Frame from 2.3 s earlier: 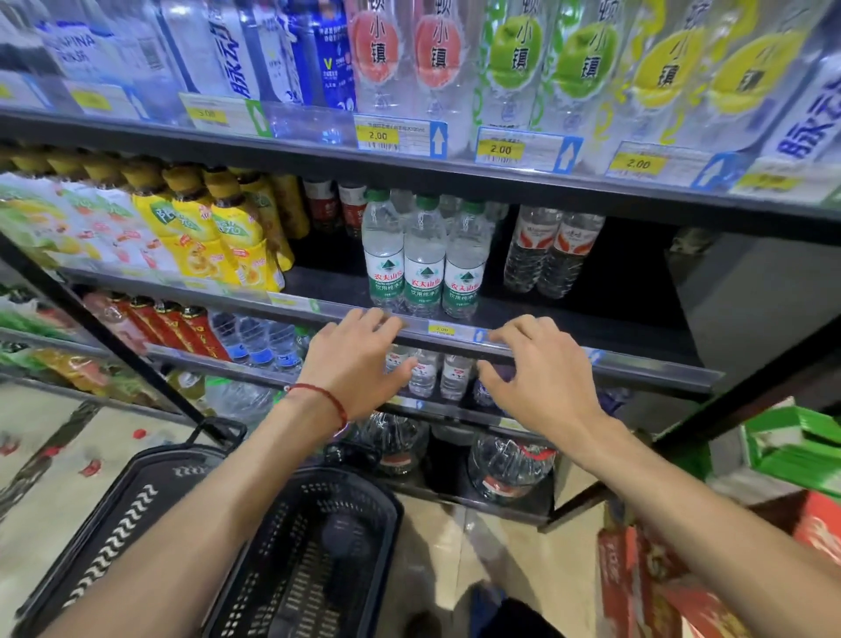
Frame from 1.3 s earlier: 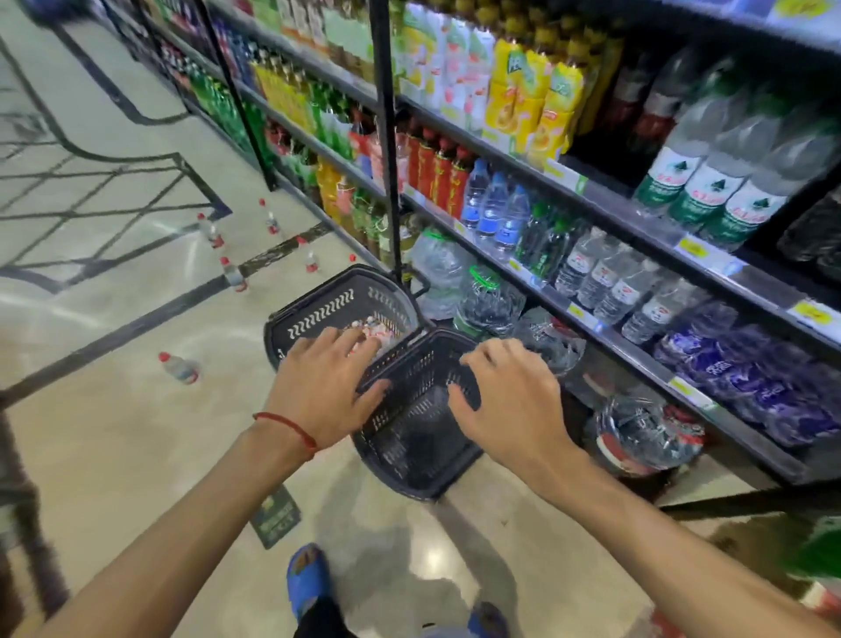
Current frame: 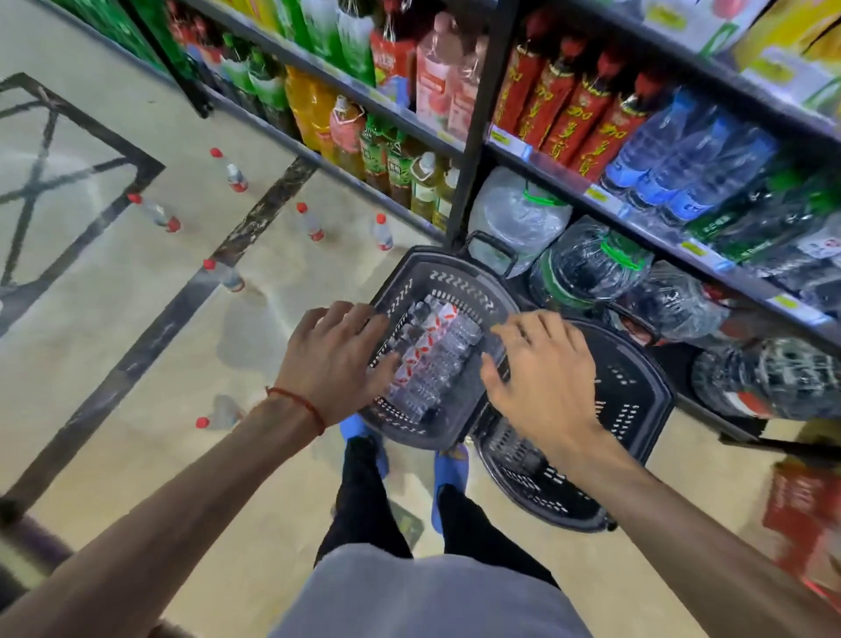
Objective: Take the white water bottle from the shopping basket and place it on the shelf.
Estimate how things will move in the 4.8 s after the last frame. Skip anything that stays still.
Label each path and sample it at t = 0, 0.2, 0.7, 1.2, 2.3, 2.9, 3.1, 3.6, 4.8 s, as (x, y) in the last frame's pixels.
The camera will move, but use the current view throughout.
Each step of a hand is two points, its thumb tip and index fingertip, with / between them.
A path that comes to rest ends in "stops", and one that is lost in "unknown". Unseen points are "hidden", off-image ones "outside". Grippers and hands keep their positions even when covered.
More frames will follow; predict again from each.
left hand: (389, 353)/(373, 331) (367, 319)/(353, 304) (378, 343)/(370, 336) (404, 370)/(396, 362) (407, 368)/(400, 367) (403, 370)/(396, 364) (405, 371)/(399, 368) (404, 388)/(391, 393) (414, 387)/(394, 374)
right hand: (494, 356)/(507, 335) (454, 341)/(470, 328) (439, 352)/(447, 343) (435, 362)/(444, 346) (426, 354)/(457, 349) (414, 342)/(435, 350) (412, 344)/(439, 340) (432, 348)/(444, 350) (431, 371)/(435, 361)

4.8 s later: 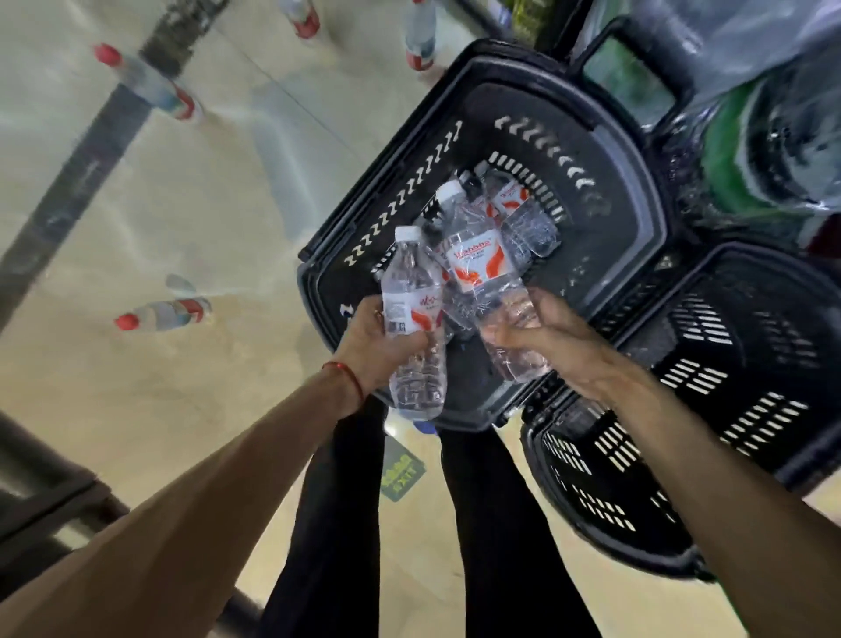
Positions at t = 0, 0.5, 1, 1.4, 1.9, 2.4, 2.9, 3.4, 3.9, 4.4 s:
white-capped Wahaha water bottle: (414, 322) (378, 569) hidden hidden hidden hidden hidden hidden hidden hidden
white-capped Wahaha water bottle: (489, 280) (599, 467) outside hidden hidden hidden hidden hidden hidden hidden
left hand: (439, 346)/(405, 310) outside/(433, 525) unknown
right hand: (482, 334)/(488, 300) outside/(555, 580) unknown

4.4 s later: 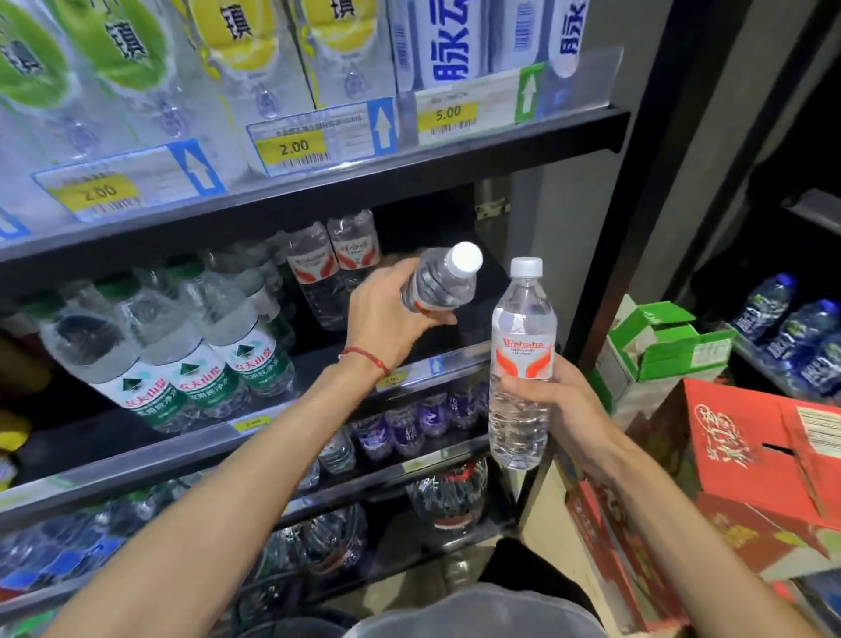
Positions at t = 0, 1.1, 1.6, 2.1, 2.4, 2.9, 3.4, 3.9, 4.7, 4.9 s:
white-capped Wahaha water bottle: (434, 283) hidden hidden (401, 244) stops
white-capped Wahaha water bottle: (522, 364) (517, 347) (513, 356) (506, 374) (500, 387) (454, 414) (463, 267) (452, 247) (444, 240) (446, 238)
right hand: (502, 385)/(497, 354) (500, 376)/(497, 341) (496, 386)/(488, 351) (489, 403)/(485, 368) (484, 423)/(480, 385) (442, 463)/(453, 398) (443, 305)/(475, 257) (445, 276)/(461, 241) (453, 271)/(459, 238) (454, 268)/(470, 252)

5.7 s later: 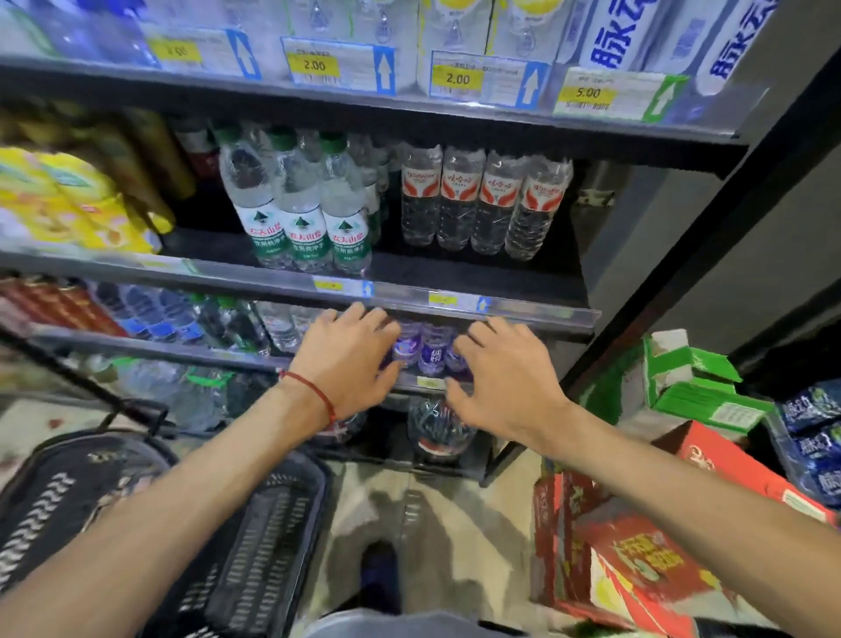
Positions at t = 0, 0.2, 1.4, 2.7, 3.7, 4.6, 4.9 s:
white-capped Wahaha water bottle: hidden hidden hidden (70, 583) (70, 583) (85, 591) (42, 609)
left hand: (397, 365)/(381, 344) (373, 459)/(354, 413) outside outside (64, 583)/(58, 579) (104, 585)/(85, 597) (54, 612)/(52, 615)
right hand: (452, 383)/(473, 367) (431, 449)/(448, 419) outside outside (73, 551)/(96, 537) (86, 559)/(99, 547) (83, 564)/(96, 544)

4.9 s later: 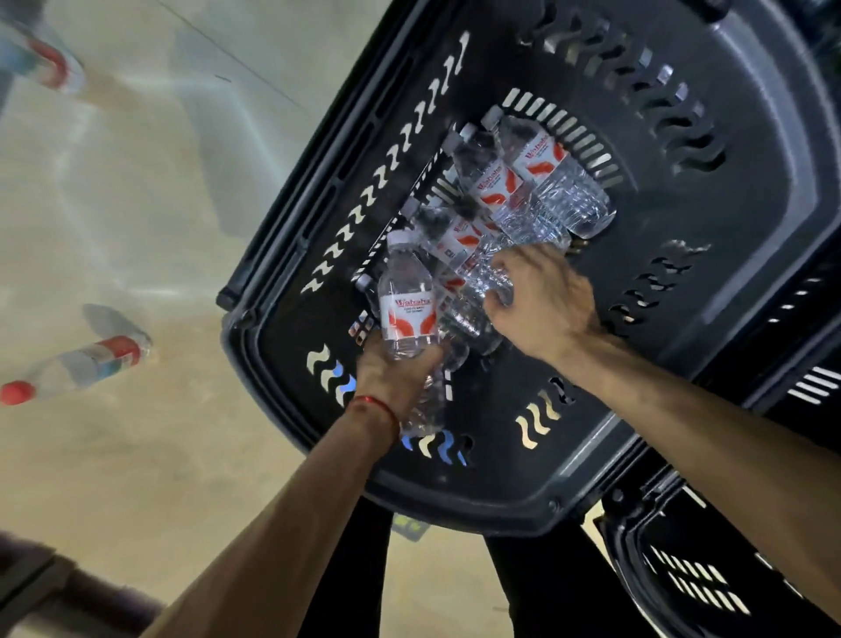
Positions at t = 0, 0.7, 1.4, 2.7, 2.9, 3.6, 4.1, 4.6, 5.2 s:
white-capped Wahaha water bottle: (411, 329) (392, 309) (576, 490) hidden hidden hidden hidden hidden hidden
white-capped Wahaha water bottle: (467, 255) (460, 271) (822, 425) hidden hidden hidden hidden hidden hidden
left hand: (443, 352)/(421, 341) (430, 341)/(401, 312) outside/(588, 472) unknown
right hand: (485, 286)/(496, 251) (450, 316)/(479, 264) outside/(770, 379) unknown

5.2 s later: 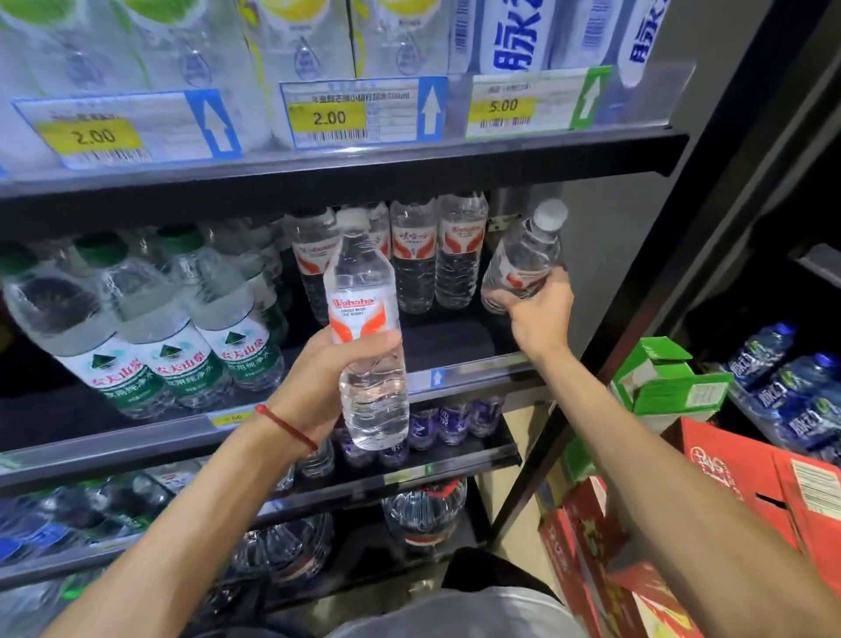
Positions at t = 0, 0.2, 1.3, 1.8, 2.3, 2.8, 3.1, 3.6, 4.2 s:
white-capped Wahaha water bottle: (365, 330) (367, 330) (358, 330) (350, 344) (366, 360) (348, 316) (329, 300) (316, 294) (316, 294)
white-capped Wahaha water bottle: (523, 259) (516, 249) (503, 241) stops
left hand: (399, 341)/(398, 339) (406, 342)/(398, 341) (388, 341)/(387, 330) (386, 355)/(377, 339) (397, 382)/(379, 341) (384, 366)/(356, 316) (358, 331)/(326, 281) (334, 314)/(310, 318) (336, 316)/(312, 329)
right hand: (483, 293)/(521, 268) (481, 286)/(513, 248) (480, 268)/(508, 234) (456, 345)/(458, 314) (383, 437)/(387, 376) (391, 372)/(385, 309) (400, 366)/(411, 318) (407, 368)/(419, 328) (396, 389)/(406, 354)

